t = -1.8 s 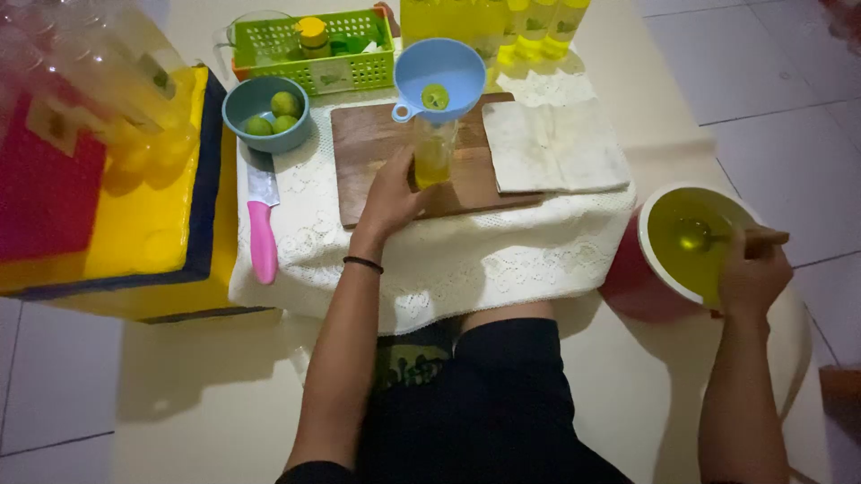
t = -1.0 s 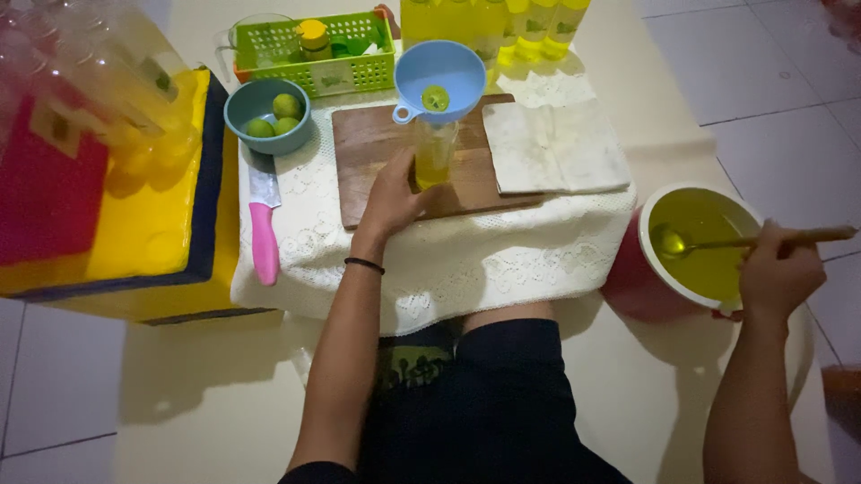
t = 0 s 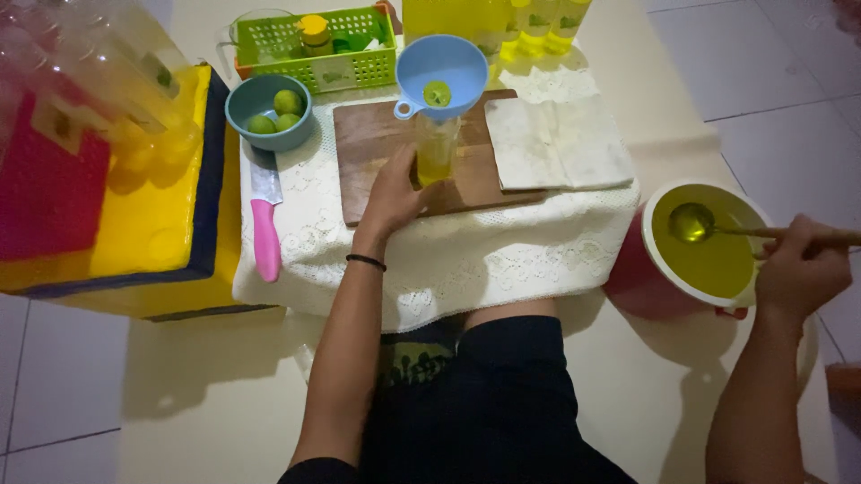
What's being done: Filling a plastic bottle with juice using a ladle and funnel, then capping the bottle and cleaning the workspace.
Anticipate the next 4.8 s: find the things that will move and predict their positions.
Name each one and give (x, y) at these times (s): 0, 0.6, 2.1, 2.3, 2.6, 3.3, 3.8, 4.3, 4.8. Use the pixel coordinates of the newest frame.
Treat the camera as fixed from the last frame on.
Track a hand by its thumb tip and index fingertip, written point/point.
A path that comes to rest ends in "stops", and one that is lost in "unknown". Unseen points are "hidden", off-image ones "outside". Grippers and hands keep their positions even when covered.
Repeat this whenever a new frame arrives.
metal ladle with wooden handle: (759, 233) (773, 214) outside (518, 13) outside (703, 45) (744, 223) (732, 224) (724, 229)
right hand: (808, 219)/(789, 230) (827, 214)/(806, 223) outside outside/(537, 8) (562, 13)/outside (721, 56)/(719, 78) (766, 210)/(766, 217) (750, 212)/(752, 217) (742, 217)/(739, 221)

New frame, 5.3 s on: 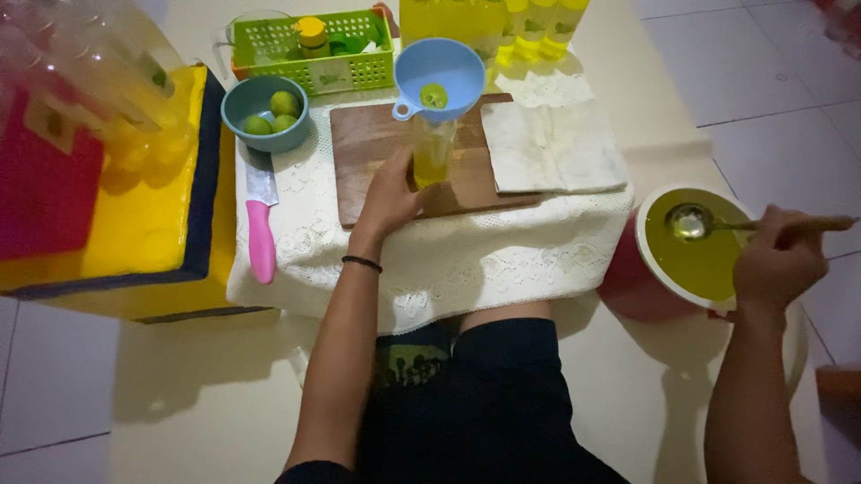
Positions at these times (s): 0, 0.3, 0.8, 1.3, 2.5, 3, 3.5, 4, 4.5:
metal ladle with wooden handle: (745, 226) (755, 192) outside (519, 33) (767, 170) (746, 225) (738, 210) (730, 192) (729, 191)
right hand: (779, 209)/(776, 216) (810, 154)/(805, 170) outside (508, 40)/(521, 56) (807, 175)/(797, 176) (763, 224)/(770, 236) (759, 186)/(772, 193) (746, 165)/(764, 171) (743, 169)/(756, 176)

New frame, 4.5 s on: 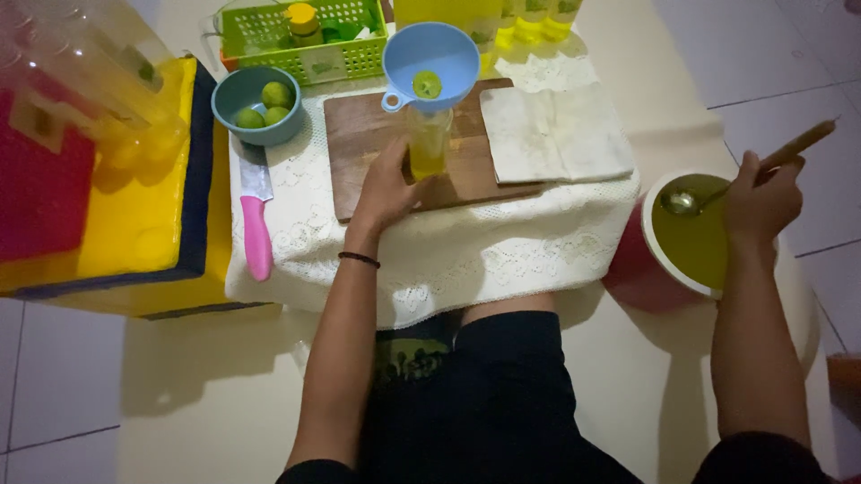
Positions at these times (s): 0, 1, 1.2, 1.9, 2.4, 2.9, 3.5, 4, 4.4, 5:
metal ladle with wooden handle: (740, 177) (737, 183) (737, 183) (745, 177) (741, 175) (712, 179) (716, 186) (758, 177) (725, 73) outside
right hand: (755, 154)/(769, 161) (750, 155)/(765, 163) (748, 155)/(766, 163) (741, 154)/(768, 162) (736, 154)/(763, 164) (706, 161)/(733, 167) (720, 161)/(740, 164) (791, 143)/(807, 147) (769, 20)/(775, 37) outside

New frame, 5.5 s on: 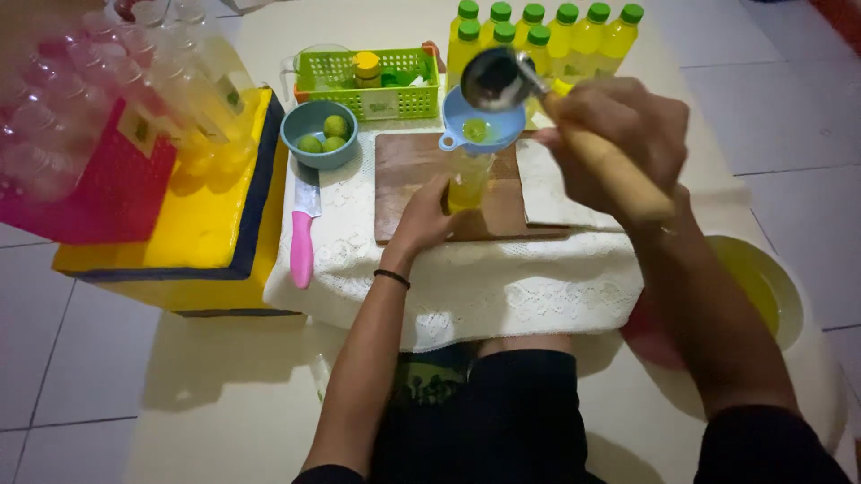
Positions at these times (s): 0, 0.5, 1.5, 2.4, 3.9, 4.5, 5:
metal ladle with wooden handle: (558, 118) (755, 181) (768, 289) (745, 297) (730, 294) (739, 298) (732, 299)
right hand: (542, 123)/(563, 115) (806, 181)/(790, 195) (788, 292)/(794, 295) (763, 286)/(770, 284) (730, 287)/(728, 289) (741, 286)/(745, 284) (738, 279)/(750, 291)

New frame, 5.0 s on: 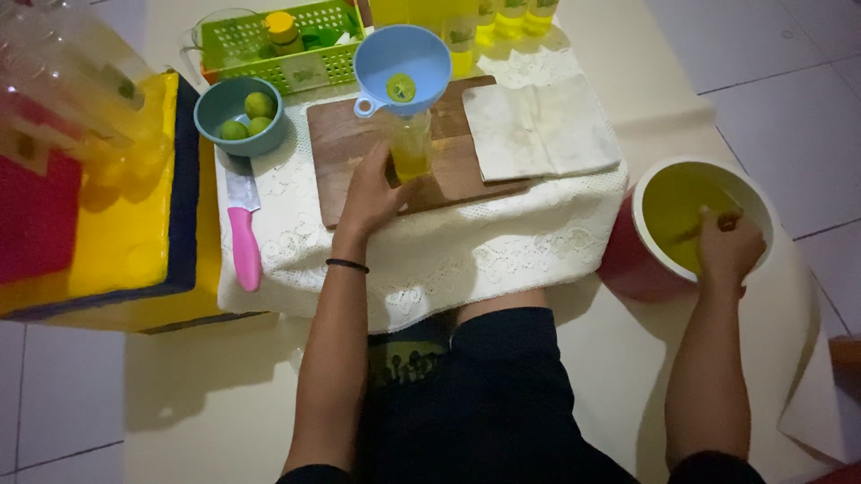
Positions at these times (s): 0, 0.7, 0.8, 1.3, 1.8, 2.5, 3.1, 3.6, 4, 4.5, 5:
metal ladle with wooden handle: (702, 227) (709, 218) (712, 218) (725, 210) (718, 207) (727, 213) (734, 206) (721, 211) (737, 205) (766, 181) outside
right hand: (707, 206)/(719, 216) (737, 196)/(739, 216) (747, 197)/(746, 210) (762, 190)/(765, 210) (726, 205)/(735, 216) (729, 226)/(734, 217) (731, 226)/(735, 224) (734, 210)/(745, 216) (758, 207)/(763, 221) (852, 118)/(846, 142) outside

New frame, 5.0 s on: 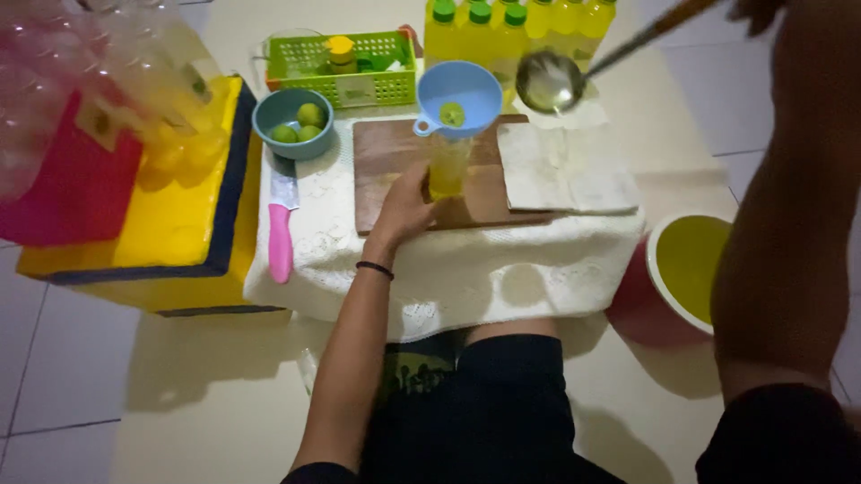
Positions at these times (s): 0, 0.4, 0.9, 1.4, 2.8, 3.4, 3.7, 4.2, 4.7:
metal ladle with wooden handle: (643, 36) (536, 44) (558, 55) (748, 42) (748, 216) (783, 218) (783, 218) (783, 174) outside
right hand: outside/(774, 17) (562, 33)/(591, 56) (612, 109)/(619, 112) outside/(835, 37) (754, 192)/(770, 194) (800, 185)/(818, 189) (796, 185)/(812, 188) (835, 126)/(841, 135) outside

